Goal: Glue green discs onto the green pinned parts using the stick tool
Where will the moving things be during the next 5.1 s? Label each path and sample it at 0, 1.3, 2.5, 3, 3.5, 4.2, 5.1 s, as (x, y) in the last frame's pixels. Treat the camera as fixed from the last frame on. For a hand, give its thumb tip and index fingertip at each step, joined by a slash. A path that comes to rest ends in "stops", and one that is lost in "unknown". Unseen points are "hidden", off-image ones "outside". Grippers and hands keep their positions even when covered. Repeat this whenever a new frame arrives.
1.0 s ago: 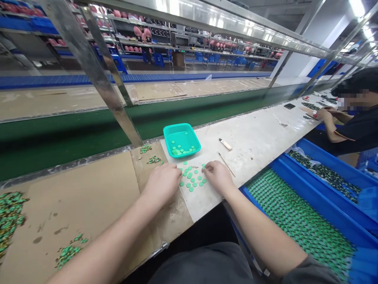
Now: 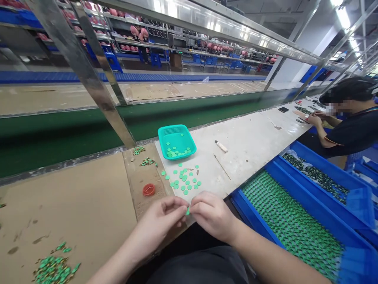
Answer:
thin wooden stick tool: (222, 166) (207, 176) (167, 179) (166, 179) (181, 212) (178, 212) (177, 214)
single green disc: (188, 211) (155, 226) (161, 226) (160, 225) (157, 221) stops
left hand: (192, 205)/(189, 212) (149, 244)/(156, 234) (150, 255)/(158, 242) (147, 256)/(158, 239) (149, 248)/(159, 230) (153, 245)/(161, 225) (155, 245)/(161, 225)
right hand: (193, 209)/(189, 216) (206, 173)/(205, 170) (149, 189)/(153, 194) (149, 189)/(153, 195) (161, 216)/(160, 219) (157, 218)/(159, 227) (158, 219)/(160, 227)

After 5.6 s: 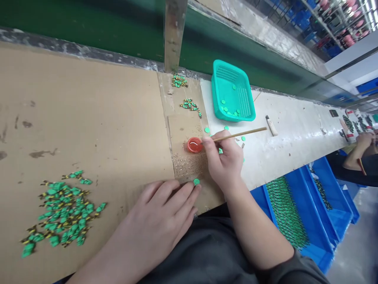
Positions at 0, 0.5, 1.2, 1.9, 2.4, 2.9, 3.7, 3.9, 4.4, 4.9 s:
thin wooden stick tool: (233, 136) (226, 138) (239, 186) (233, 186) (237, 182) (235, 195) (249, 215) (251, 204) (257, 202) (255, 200)
left hand: (193, 206)/(198, 190) (194, 207)/(198, 190) (193, 209)/(200, 190) (193, 207)/(198, 189) (194, 207)/(202, 188) (194, 208)/(201, 191) (196, 208)/(201, 189) (196, 207)/(202, 189) (199, 206)/(200, 199) (175, 232)/(182, 221)
right hand: (206, 138)/(208, 150) (199, 138)/(202, 150) (205, 183)/(207, 194) (204, 183)/(205, 193) (208, 180)/(208, 189) (206, 186)/(204, 192) (218, 194)/(212, 194) (227, 189)/(221, 190) (232, 188)/(223, 192) (236, 189)/(227, 191)

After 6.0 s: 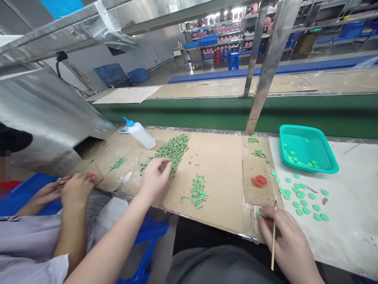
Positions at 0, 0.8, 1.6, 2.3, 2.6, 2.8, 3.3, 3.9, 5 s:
thin wooden stick tool: (274, 235) (301, 247) (311, 242) (301, 236) (318, 226) (329, 210) (305, 214) (293, 207) (286, 210)
small green and gold pinned part: hidden hidden (263, 202) (260, 210) (266, 205) stops
left hand: (172, 165)/(173, 163) (191, 151)/(187, 149) (268, 205)/(255, 200) (259, 209)/(258, 210) (264, 205)/(263, 206) (264, 205)/(263, 206) (266, 207)/(264, 208) (265, 209)/(269, 211) (265, 209)/(265, 210)
right hand: (261, 219)/(261, 218) (282, 227)/(280, 227) (270, 207)/(265, 213) (309, 232)/(296, 206) (312, 218)/(315, 213) (311, 214)/(320, 200) (299, 216)/(294, 222) (280, 208)/(274, 214) (272, 209)/(265, 214)

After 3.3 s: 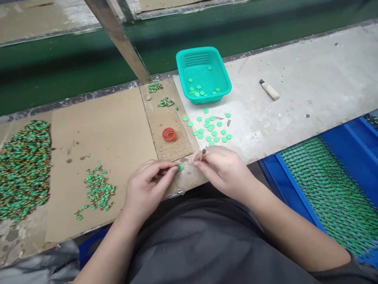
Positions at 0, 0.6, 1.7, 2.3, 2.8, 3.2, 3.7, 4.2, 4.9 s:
thin wooden stick tool: (203, 155) (198, 153) (194, 159) (195, 154) (197, 152) (195, 156) (184, 159) (218, 151) (228, 161)
single green disc: (181, 167) (181, 167) (181, 166) (182, 167) (183, 165) (183, 167) (182, 167) (182, 167) (195, 164)
small green and gold pinned part: (178, 166) (179, 166) (178, 167) (178, 167) (180, 167) (179, 167) (179, 166) (179, 164) (191, 158)
left hand: (175, 168)/(177, 169) (175, 170)/(180, 170) (175, 170)/(178, 170) (175, 170)/(179, 170) (178, 170)/(179, 168) (178, 169)/(178, 170) (178, 169)/(179, 171) (176, 167)/(178, 167) (189, 152)/(191, 161)
right hand: (196, 162)/(196, 168) (185, 161)/(184, 170) (179, 167)/(179, 174) (181, 165)/(180, 173) (183, 162)/(183, 170) (182, 163)/(181, 171) (177, 165)/(178, 171) (201, 159)/(202, 164) (213, 166)/(210, 174)

